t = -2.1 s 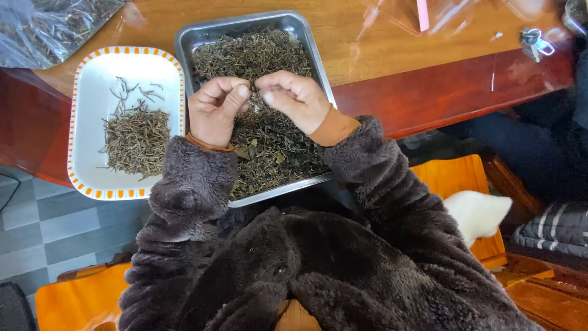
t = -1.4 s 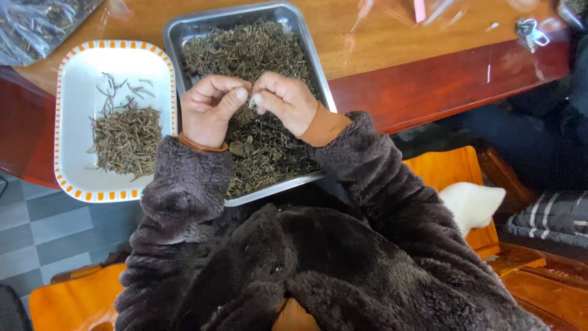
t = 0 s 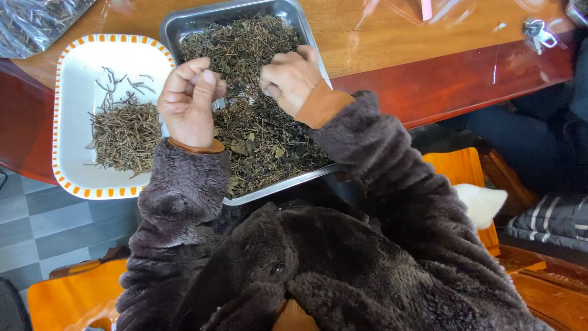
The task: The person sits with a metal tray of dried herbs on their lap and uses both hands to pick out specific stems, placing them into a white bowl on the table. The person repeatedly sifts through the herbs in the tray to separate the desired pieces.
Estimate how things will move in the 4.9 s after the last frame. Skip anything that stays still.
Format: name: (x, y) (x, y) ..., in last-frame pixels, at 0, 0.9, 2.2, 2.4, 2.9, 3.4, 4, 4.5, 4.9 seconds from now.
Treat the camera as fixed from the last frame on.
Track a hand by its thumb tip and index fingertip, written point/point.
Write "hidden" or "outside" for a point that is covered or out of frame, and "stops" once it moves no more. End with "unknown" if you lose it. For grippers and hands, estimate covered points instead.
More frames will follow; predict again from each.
small bunch of dried herb stems: (211, 72) (234, 84) (251, 95) (254, 97) (250, 98) (252, 98) (188, 76) (200, 79) (240, 89)
left hand: (209, 73)/(206, 61) (224, 81)/(223, 79) (244, 94)/(243, 95) (248, 97)/(247, 95) (254, 99)/(249, 91) (251, 100)/(250, 100) (189, 79)/(180, 59) (205, 79)/(186, 57) (239, 95)/(238, 83)
right hand: (267, 88)/(267, 96) (258, 86)/(256, 84) (267, 99)/(270, 93) (259, 93)/(260, 94) (252, 99)/(253, 104) (255, 92)/(253, 91) (247, 81)/(248, 87) (247, 76)/(253, 80) (260, 89)/(258, 92)

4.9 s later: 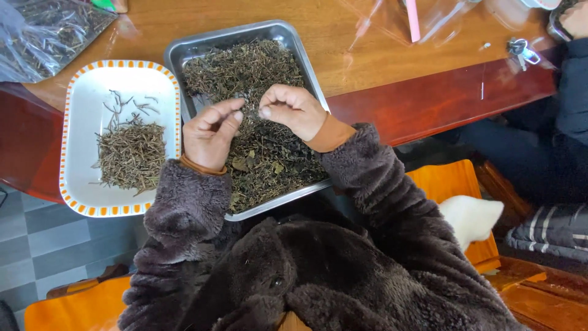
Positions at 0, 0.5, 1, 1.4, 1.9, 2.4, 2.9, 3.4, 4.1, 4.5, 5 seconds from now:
metal tray of dried herbs: (251, 118) (251, 118) (251, 118) (251, 118) (257, 118) (264, 116) (262, 115) stops
small bunch of dried herb stems: (241, 109) (254, 115) (256, 121) (240, 117) (138, 135) hidden hidden hidden hidden hidden hidden
thin dried herb stem: hidden hidden hidden hidden hidden hidden hidden hidden (285, 124) (284, 128) (238, 126)
left hand: (240, 114)/(239, 103) (252, 120)/(250, 116) (259, 122)/(256, 123) (239, 119)/(241, 118) (137, 136)/(130, 133) (172, 131)/(159, 116) (211, 132)/(204, 120) (236, 136)/(233, 127) (280, 127)/(281, 123) (282, 130)/(283, 130) (226, 126)/(235, 133)
right hand: (260, 109)/(258, 111) (263, 111)/(256, 108) (255, 115)/(255, 120) (291, 114)/(275, 99) (320, 111)/(309, 105) (314, 116)/(308, 120) (310, 114)/(307, 120) (308, 117)/(306, 122) (293, 118)/(293, 121) (284, 129)/(281, 123) (288, 127)/(294, 130)

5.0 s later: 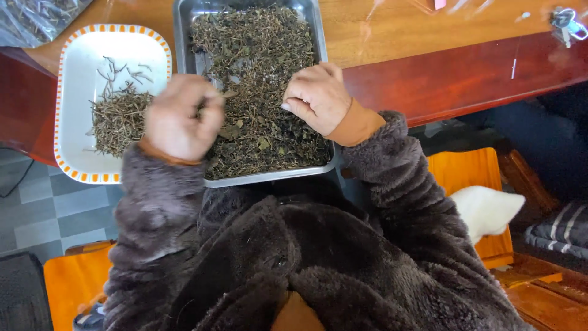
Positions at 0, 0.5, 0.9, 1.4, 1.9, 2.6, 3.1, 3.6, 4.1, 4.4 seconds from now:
left hand: (210, 95)/(220, 103) (115, 119)/(112, 101) (181, 103)/(179, 99) (233, 117)/(232, 109) (247, 112)/(244, 112) (115, 98)/(117, 106) (210, 84)/(206, 86) (229, 102)/(231, 98) (272, 102)/(274, 99) (300, 100)/(292, 97)
right hand: (283, 101)/(290, 104) (267, 111)/(262, 115) (269, 103)/(266, 109) (268, 106)/(264, 110) (271, 105)/(274, 103) (293, 98)/(306, 100) (312, 101)/(308, 79) (315, 106)/(308, 91) stops

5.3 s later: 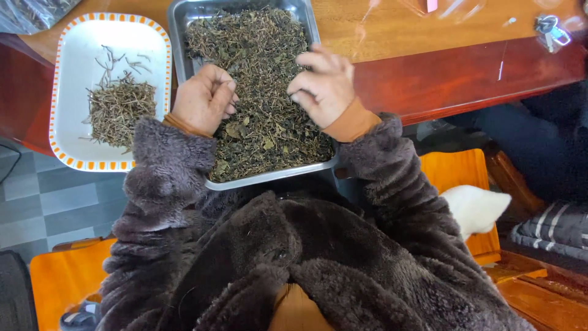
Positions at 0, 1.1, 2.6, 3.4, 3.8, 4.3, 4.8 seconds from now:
thin dried herb stem: hidden (269, 89) (249, 99) (127, 70) hidden hidden hidden
left hand: (231, 82)/(232, 89) (248, 101)/(249, 88) (247, 100)/(244, 91) (127, 80)/(122, 57) (182, 87)/(167, 66) (252, 97)/(256, 84) (270, 88)/(272, 82)
right hand: (294, 91)/(294, 94) (275, 88)/(271, 87) (248, 102)/(248, 95) (271, 93)/(269, 101) (266, 99)/(262, 100) (276, 82)/(269, 77) (271, 90)/(266, 80)

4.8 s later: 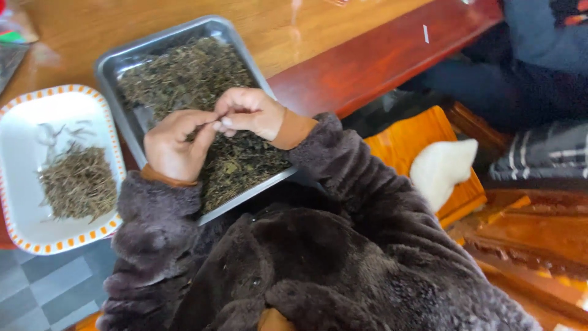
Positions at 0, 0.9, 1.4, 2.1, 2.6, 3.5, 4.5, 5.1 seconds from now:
thin dried herb stem: (219, 120) (219, 129) (223, 139) (72, 154) hidden hidden hidden hidden
thin dried herb stem: hidden hidden hidden hidden hidden (222, 123) (212, 136) (214, 138)
left hand: (217, 120)/(217, 115) (214, 126)/(209, 129) (220, 138)/(220, 141) (72, 162)/(64, 153) (153, 135)/(147, 134) (192, 122)/(192, 128) (209, 137)/(205, 137) (207, 135)/(206, 141)
right hand: (220, 121)/(212, 114) (224, 130)/(224, 133) (230, 140)/(238, 148) (229, 117)/(234, 123) (223, 115)/(230, 122) (227, 120)/(226, 119) (215, 133)/(221, 136) (218, 132)/(220, 136)

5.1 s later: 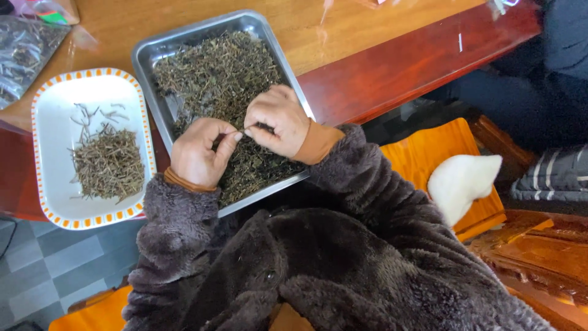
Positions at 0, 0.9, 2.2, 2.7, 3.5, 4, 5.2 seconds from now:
thin dried herb stem: (243, 131) (97, 151) hidden hidden hidden hidden hidden
thin dried herb stem: hidden hidden hidden hidden (237, 124) (240, 122) (134, 137)
left hand: (236, 129)/(235, 134) (99, 157)/(85, 149) (212, 107)/(215, 107) (214, 103)/(213, 100) (236, 126)/(236, 124) (234, 124)/(234, 113) (130, 140)/(127, 136)
right hand: (247, 127)/(248, 130) (237, 107)/(238, 98) (263, 106)/(262, 111) (261, 116)/(262, 114) (239, 124)/(241, 120) (246, 117)/(251, 121) (223, 93)/(230, 97)

